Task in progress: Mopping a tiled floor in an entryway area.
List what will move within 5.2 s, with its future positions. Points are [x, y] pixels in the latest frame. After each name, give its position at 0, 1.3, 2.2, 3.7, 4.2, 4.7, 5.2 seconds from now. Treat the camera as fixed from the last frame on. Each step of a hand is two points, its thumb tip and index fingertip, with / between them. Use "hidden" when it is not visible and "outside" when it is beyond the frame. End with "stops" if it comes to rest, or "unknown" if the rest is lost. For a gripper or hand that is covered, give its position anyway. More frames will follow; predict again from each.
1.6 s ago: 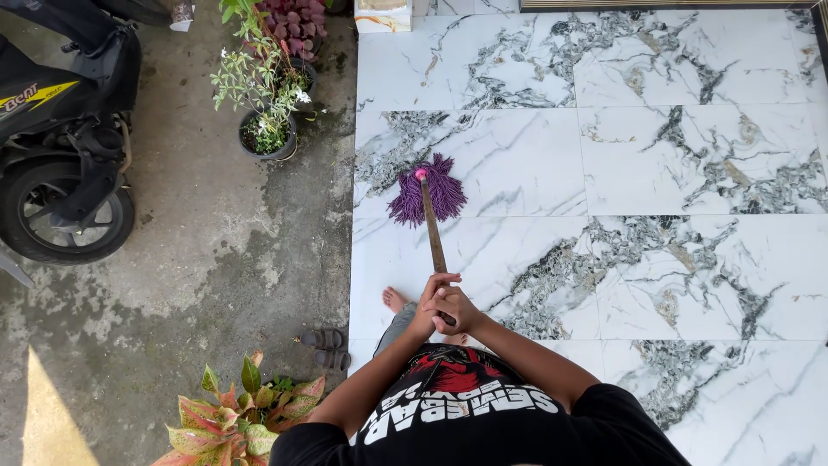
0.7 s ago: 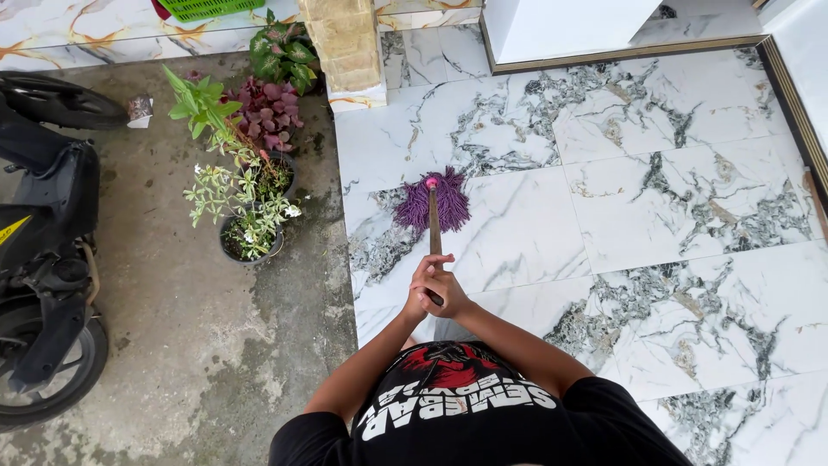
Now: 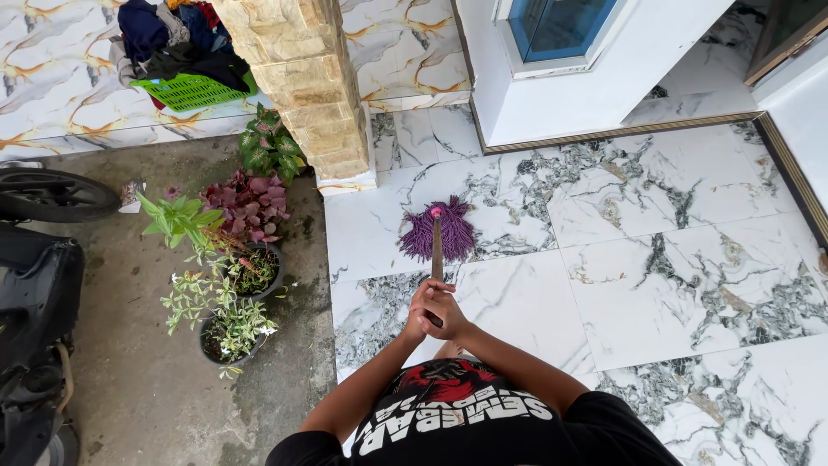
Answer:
purple string mop with wooden handle: [437, 239] [445, 44] outside outside outside outside outside
left hand: [431, 286]/[445, 288] [447, 87]/[458, 96] [505, 23]/[499, 25] outside outside outside outside
right hand: [423, 315]/[414, 305] [433, 110]/[426, 100] outside outside outside outside outside

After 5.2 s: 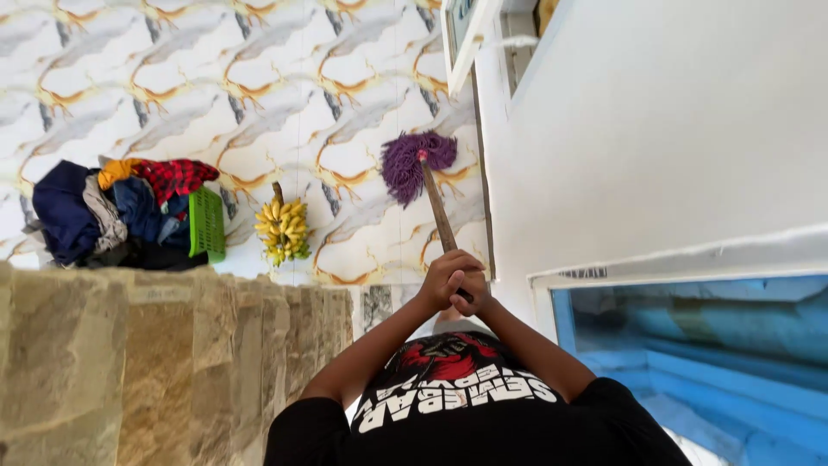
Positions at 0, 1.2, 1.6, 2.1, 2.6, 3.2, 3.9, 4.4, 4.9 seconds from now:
purple string mop with wooden handle: [432, 193] outside outside outside outside outside outside outside outside
left hand: [462, 272]/[478, 267] outside/[389, 15] outside outside outside outside outside outside outside
right hand: [452, 295]/[447, 284] [368, 51]/[365, 48] [366, 16]/[365, 14] outside outside outside outside outside outside

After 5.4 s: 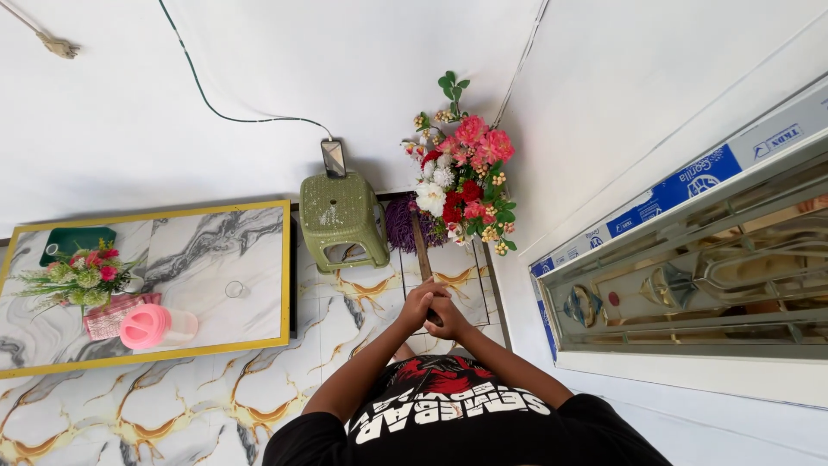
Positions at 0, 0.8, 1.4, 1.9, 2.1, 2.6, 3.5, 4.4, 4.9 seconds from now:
purple string mop with wooden handle: [418, 237] [451, 327] [451, 395] outside outside outside outside outside outside
left hand: [432, 292]/[447, 294] [479, 391]/[488, 386] [476, 462]/[487, 453] outside outside outside outside outside outside
right hand: [425, 324]/[423, 309] [472, 422]/[465, 404] outside outside outside outside outside outside outside

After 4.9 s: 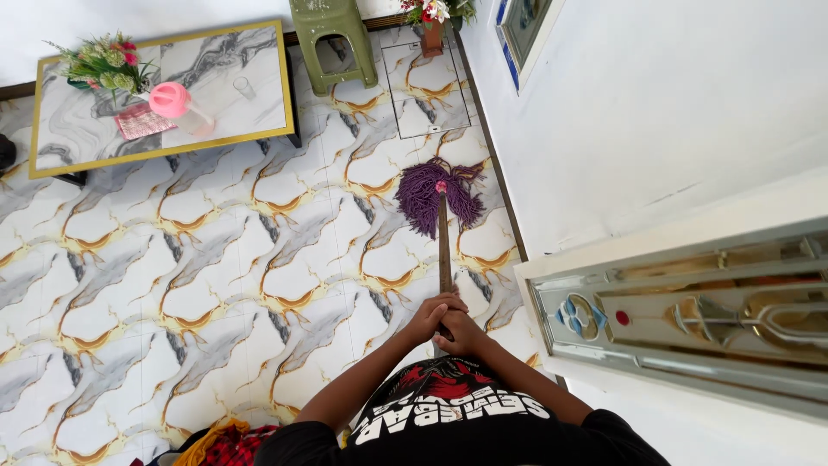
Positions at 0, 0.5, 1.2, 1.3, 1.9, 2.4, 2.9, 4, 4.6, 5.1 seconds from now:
purple string mop with wooden handle: [442, 224] [450, 144] [442, 42] [437, 23] outside [433, 49] [438, 85] outside outside outside
left hand: [446, 304]/[463, 311] [455, 208]/[466, 218] [453, 80]/[464, 96] [444, 51]/[460, 67] [432, 18]/[450, 37] [440, 104]/[456, 119] [442, 169]/[451, 172] [450, 18]/[456, 28] outside outside
right hand: [436, 338]/[433, 322] [444, 242]/[439, 232] [442, 122]/[438, 115] [435, 104]/[433, 101] [429, 72]/[427, 71] [432, 159]/[430, 149] [430, 215]/[426, 196] [435, 50]/[437, 51] outside outside

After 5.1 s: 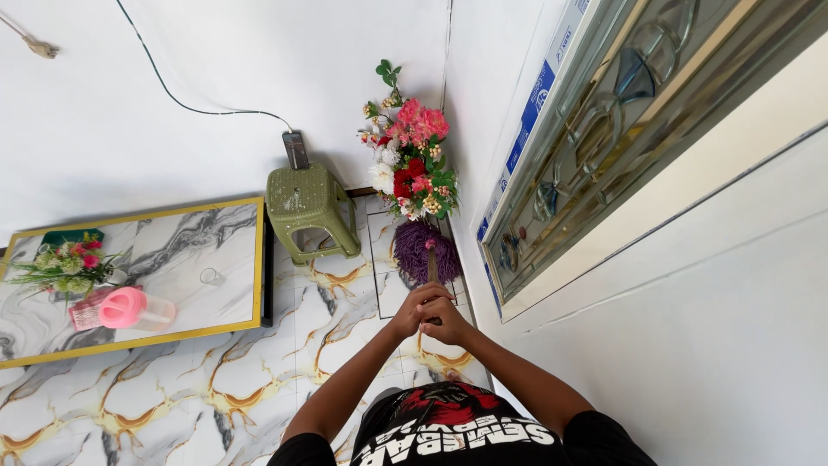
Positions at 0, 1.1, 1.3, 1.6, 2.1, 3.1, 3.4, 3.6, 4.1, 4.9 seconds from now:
purple string mop with wooden handle: [431, 261] [362, 436] outside outside outside outside outside outside outside [340, 354]
left hand: [420, 304]/[450, 298] outside outside outside outside outside outside outside outside [314, 397]/[356, 390]
right hand: [423, 328]/[427, 326] outside outside outside outside outside outside outside outside [318, 405]/[336, 402]

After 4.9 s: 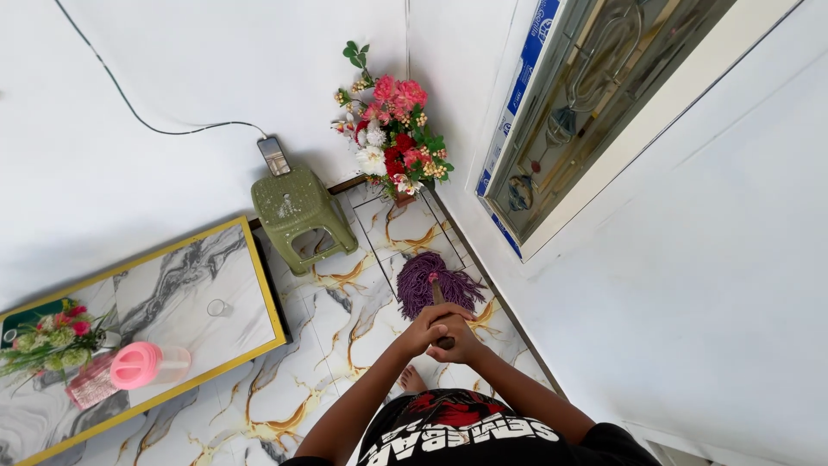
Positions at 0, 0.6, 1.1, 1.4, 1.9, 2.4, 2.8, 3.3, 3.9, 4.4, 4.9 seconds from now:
purple string mop with wooden handle: [437, 295] [434, 308] [443, 432] outside outside outside outside outside outside outside [325, 444]
left hand: [445, 327]/[469, 317] [449, 358]/[472, 363] outside outside outside outside outside outside outside outside outside
right hand: [426, 351]/[438, 346] [433, 381]/[436, 380] outside outside outside outside outside outside outside outside outside

